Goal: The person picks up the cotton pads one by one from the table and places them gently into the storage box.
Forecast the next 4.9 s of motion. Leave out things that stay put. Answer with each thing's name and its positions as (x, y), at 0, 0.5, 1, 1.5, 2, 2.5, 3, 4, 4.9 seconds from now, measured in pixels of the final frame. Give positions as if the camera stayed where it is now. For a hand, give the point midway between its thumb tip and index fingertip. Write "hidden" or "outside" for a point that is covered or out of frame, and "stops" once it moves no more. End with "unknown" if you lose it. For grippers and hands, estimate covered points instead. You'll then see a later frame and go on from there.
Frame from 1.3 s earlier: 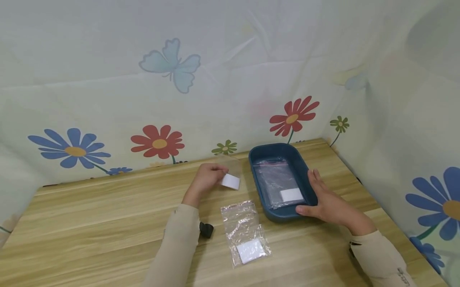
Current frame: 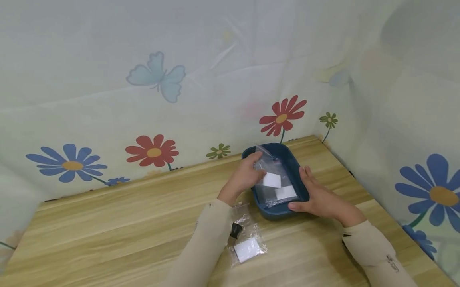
clear zip bag with white cotton pad: (268, 168) (281, 176) (279, 180) (279, 180) (278, 180) (274, 181) stops
clear zip bag with white cotton pad: (244, 235) (244, 235) (244, 235) (244, 235) (244, 235) (244, 235) (237, 227) (210, 194) (206, 187)
left hand: (257, 160) (271, 169) (268, 173) (270, 177) (264, 173) (224, 193) (216, 210) (207, 181) (197, 173)

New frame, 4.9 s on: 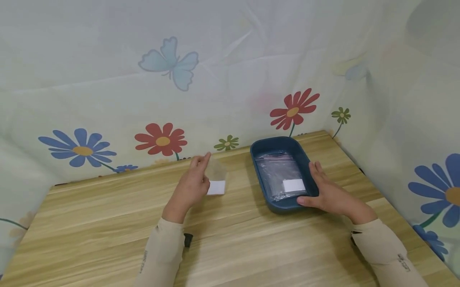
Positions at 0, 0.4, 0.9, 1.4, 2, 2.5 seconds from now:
clear zip bag with white cotton pad: (216, 179) (217, 177) (230, 174) (265, 167) (300, 164) (300, 171)
left hand: (206, 165) (209, 170) (211, 167) (234, 160) (275, 155) (275, 160)

